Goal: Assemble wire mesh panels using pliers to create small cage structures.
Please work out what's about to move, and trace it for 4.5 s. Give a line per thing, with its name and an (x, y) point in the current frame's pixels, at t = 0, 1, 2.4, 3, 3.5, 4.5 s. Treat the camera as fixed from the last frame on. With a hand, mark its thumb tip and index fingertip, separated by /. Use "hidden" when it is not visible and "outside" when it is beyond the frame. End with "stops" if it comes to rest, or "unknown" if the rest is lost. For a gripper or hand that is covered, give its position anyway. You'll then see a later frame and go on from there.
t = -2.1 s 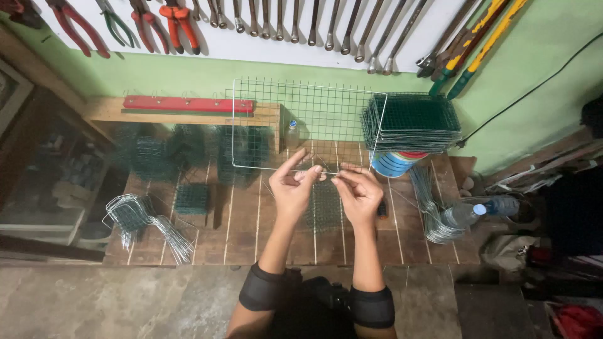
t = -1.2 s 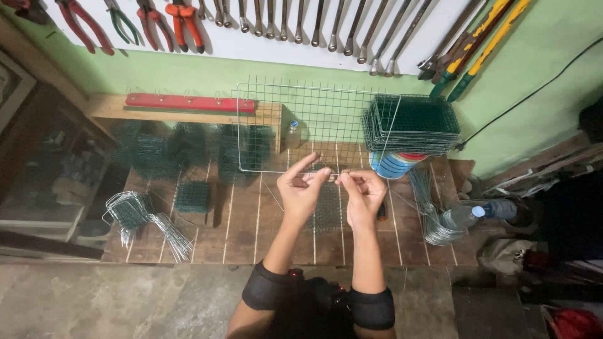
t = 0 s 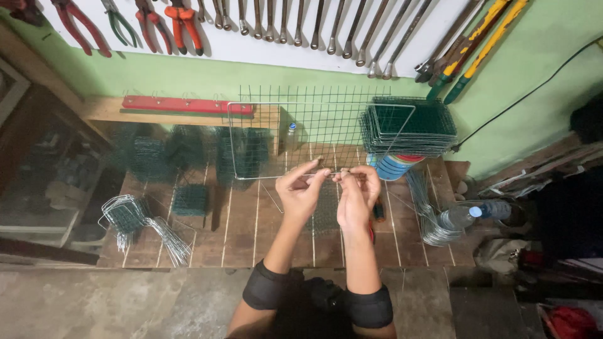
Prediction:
green wire mesh panel with silver frame: (316, 134) (319, 127) (325, 118) (325, 117) (321, 117) (318, 116)
left hand: (323, 172)/(318, 161) (331, 167)/(313, 142) (337, 167)/(314, 137) stops
right hand: (345, 173)/(353, 170) (381, 180)/(381, 173) (357, 178)/(373, 167) (353, 176)/(368, 173) (352, 174)/(360, 166) (353, 171)/(357, 164)

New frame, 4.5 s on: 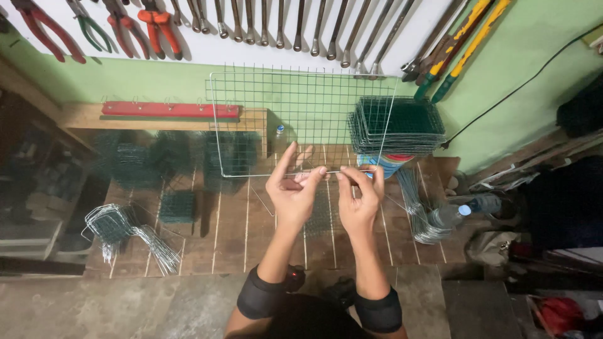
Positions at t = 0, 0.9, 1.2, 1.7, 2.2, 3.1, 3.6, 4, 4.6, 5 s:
green wire mesh panel with silver frame: (301, 121) (304, 120) (302, 120) (301, 118) (303, 121) (313, 128) (309, 126) (312, 127) (308, 123) (305, 121)
right hand: (340, 175)/(344, 168) (342, 171)/(344, 166) (342, 173)/(349, 166) (356, 174)/(369, 166) (353, 178)/(367, 172) (340, 186)/(387, 164) (342, 179)/(392, 163) (343, 180)/(387, 163) (333, 215)/(345, 211) (347, 230)/(360, 215)

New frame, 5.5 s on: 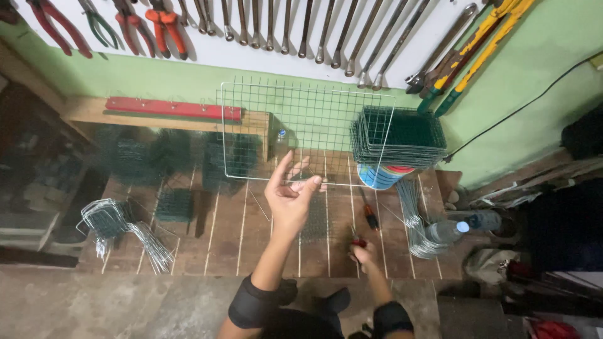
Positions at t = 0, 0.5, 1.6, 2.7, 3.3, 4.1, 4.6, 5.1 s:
green wire mesh panel with silver frame: (305, 134) (316, 135) (317, 136) (310, 132) (332, 149) (332, 152) (332, 149) (331, 147)
red-handled needle-nose pliers: (357, 242) (353, 199) (350, 199) (354, 195) (372, 186) (369, 194) (364, 203) (360, 202)
left hand: (315, 180)/(291, 152) (325, 183)/(300, 153) (325, 186)/(299, 156) (319, 178)/(294, 150) (326, 182)/(310, 152) (327, 184)/(310, 155) stops
right hand: (351, 246)/(355, 238) (349, 201)/(354, 186) (345, 199)/(355, 179) (346, 191)/(361, 173) (349, 196)/(363, 177) (350, 197)/(362, 185) (352, 195)/(363, 188) (354, 193)/(359, 191)

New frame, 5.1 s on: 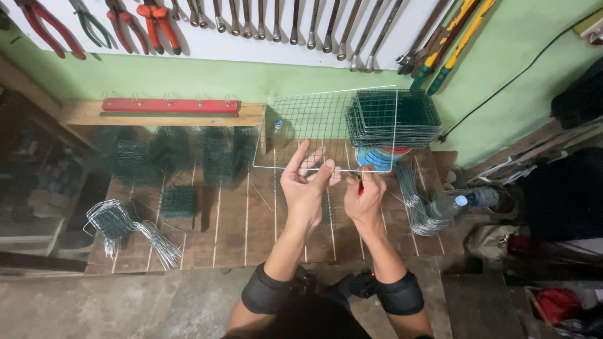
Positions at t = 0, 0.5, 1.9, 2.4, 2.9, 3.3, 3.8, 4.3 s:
green wire mesh panel with silver frame: (327, 130) (325, 126) (330, 118) (338, 117) (359, 127) (367, 126) (373, 129) (378, 129)
red-handled needle-nose pliers: (359, 183) (363, 176) (377, 183) (375, 184) (400, 186) (401, 187) (381, 193) (384, 192)
left hand: (330, 165)/(308, 141) (327, 166)/(303, 138) (335, 167)/(315, 138) (347, 166)/(326, 137) (338, 169)/(320, 140) (345, 173)/(335, 148) (354, 177)/(341, 153) (359, 175)/(350, 155)
right hand: (353, 175)/(357, 173) (349, 175)/(359, 169) (368, 172)/(368, 173) (359, 172)/(365, 173) (389, 171)/(389, 174) (391, 174)/(392, 176) (365, 181)/(365, 177) (374, 177)/(371, 174)

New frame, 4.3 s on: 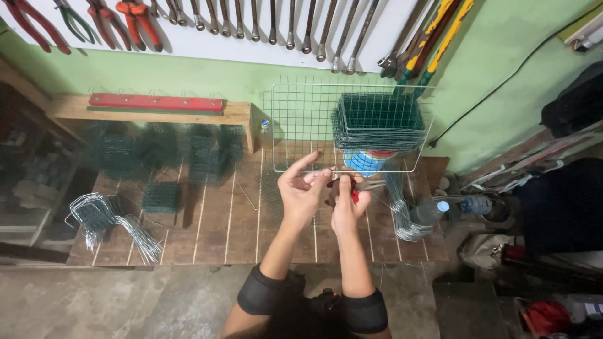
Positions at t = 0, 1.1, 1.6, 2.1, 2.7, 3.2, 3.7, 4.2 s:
green wire mesh panel with silver frame: (347, 127) (337, 121) (337, 121) (339, 117) (341, 119) (348, 125) (354, 133) (359, 128)
red-handled needle-nose pliers: (354, 191) (335, 194) (336, 191) (331, 193) (339, 186) (342, 183) (364, 180) (359, 182)
left hand: (327, 172)/(319, 153) (317, 169)/(305, 150) (319, 169)/(304, 150) (320, 169)/(304, 149) (321, 169)/(310, 151) (321, 171)/(311, 153) (326, 176)/(311, 147) (330, 177)/(313, 148)
right hand: (344, 175)/(341, 173) (341, 184)/(332, 190) (339, 180)/(326, 189) (339, 181)/(323, 193) (341, 179)/(333, 195) (341, 180)/(333, 184) (352, 180)/(356, 168) (348, 182)/(353, 169)

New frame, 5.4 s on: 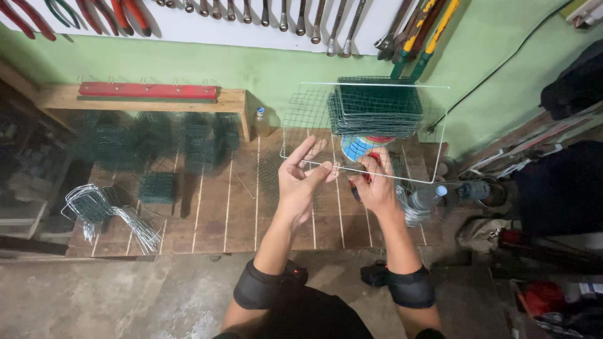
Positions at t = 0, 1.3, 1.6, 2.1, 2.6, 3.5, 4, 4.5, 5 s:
green wire mesh panel with silver frame: (364, 128) (369, 133) (369, 127) (364, 121) (371, 125) (367, 114) (371, 122) (361, 119) (360, 116)
red-handled needle-nose pliers: (368, 168) (370, 172) (367, 174) (359, 177) (361, 180) (394, 182) (387, 179) (377, 179) (343, 185)
left hand: (327, 166)/(313, 137) (331, 169)/(320, 141) (333, 169)/(319, 142) (333, 170)/(313, 140) (338, 173)/(318, 143) (318, 156)/(307, 131) (317, 161)/(307, 134) (316, 164)/(314, 144) (312, 165)/(309, 144)
right hand: (346, 174)/(359, 159) (352, 173)/(364, 160) (355, 172)/(363, 159) (346, 177)/(358, 166) (352, 175)/(360, 173) (394, 166)/(387, 165) (387, 165)/(379, 168) (368, 166)/(367, 160) (324, 173)/(324, 169)

